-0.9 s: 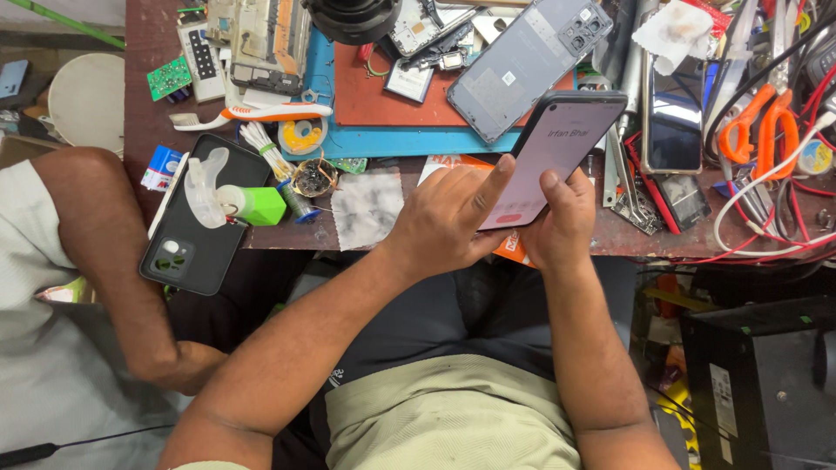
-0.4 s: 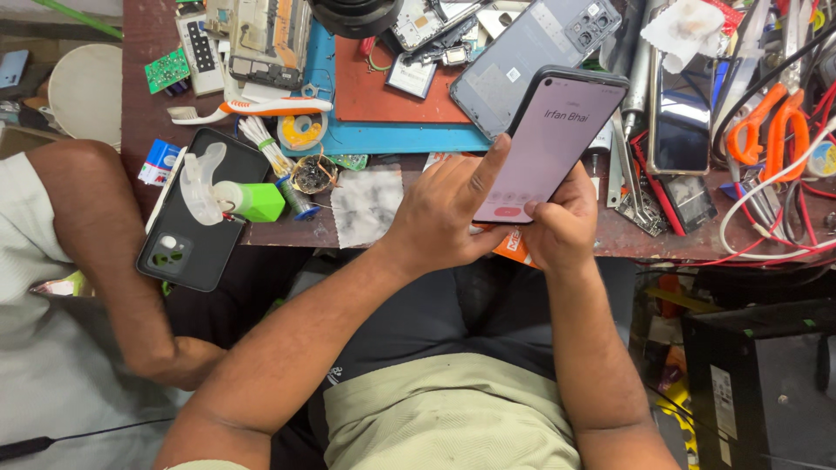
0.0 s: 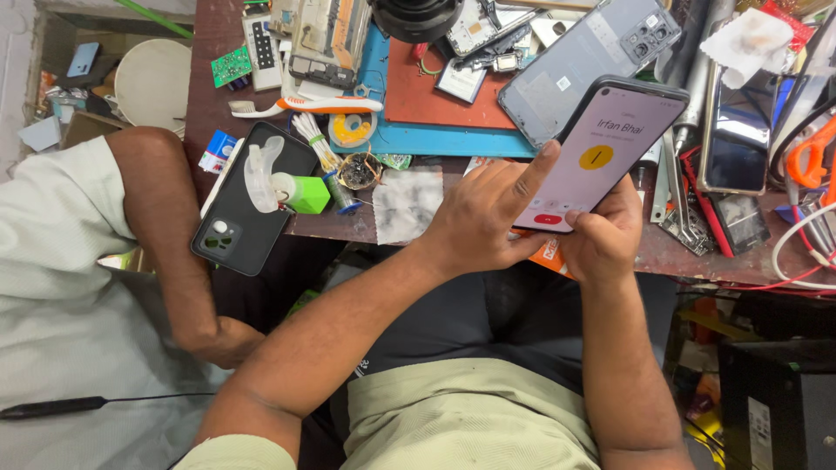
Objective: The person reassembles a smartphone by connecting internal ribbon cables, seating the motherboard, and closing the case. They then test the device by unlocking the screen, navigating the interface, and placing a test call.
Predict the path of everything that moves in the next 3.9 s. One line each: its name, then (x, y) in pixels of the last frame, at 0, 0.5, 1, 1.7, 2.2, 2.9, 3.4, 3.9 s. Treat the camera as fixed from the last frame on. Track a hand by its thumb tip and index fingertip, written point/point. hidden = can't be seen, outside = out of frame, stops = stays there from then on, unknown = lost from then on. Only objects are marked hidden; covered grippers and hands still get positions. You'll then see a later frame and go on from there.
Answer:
black smartphone with lit call screen: (600, 155) (597, 155) (596, 155) (590, 155) (586, 156) (584, 151) (518, 145) (533, 153)
left hand: (549, 238)/(551, 141) (548, 240)/(548, 140) (549, 238)/(549, 139) (548, 238)/(545, 137) (547, 238)/(543, 137) (550, 230)/(525, 118) (525, 194)/(513, 142) (523, 212)/(524, 142)
right hand: (578, 217)/(585, 159) (577, 221)/(584, 158) (575, 221)/(584, 159) (567, 219)/(578, 159) (564, 216)/(574, 160) (590, 183)/(577, 137) (563, 164)/(558, 128) (710, 170)/(791, 159)

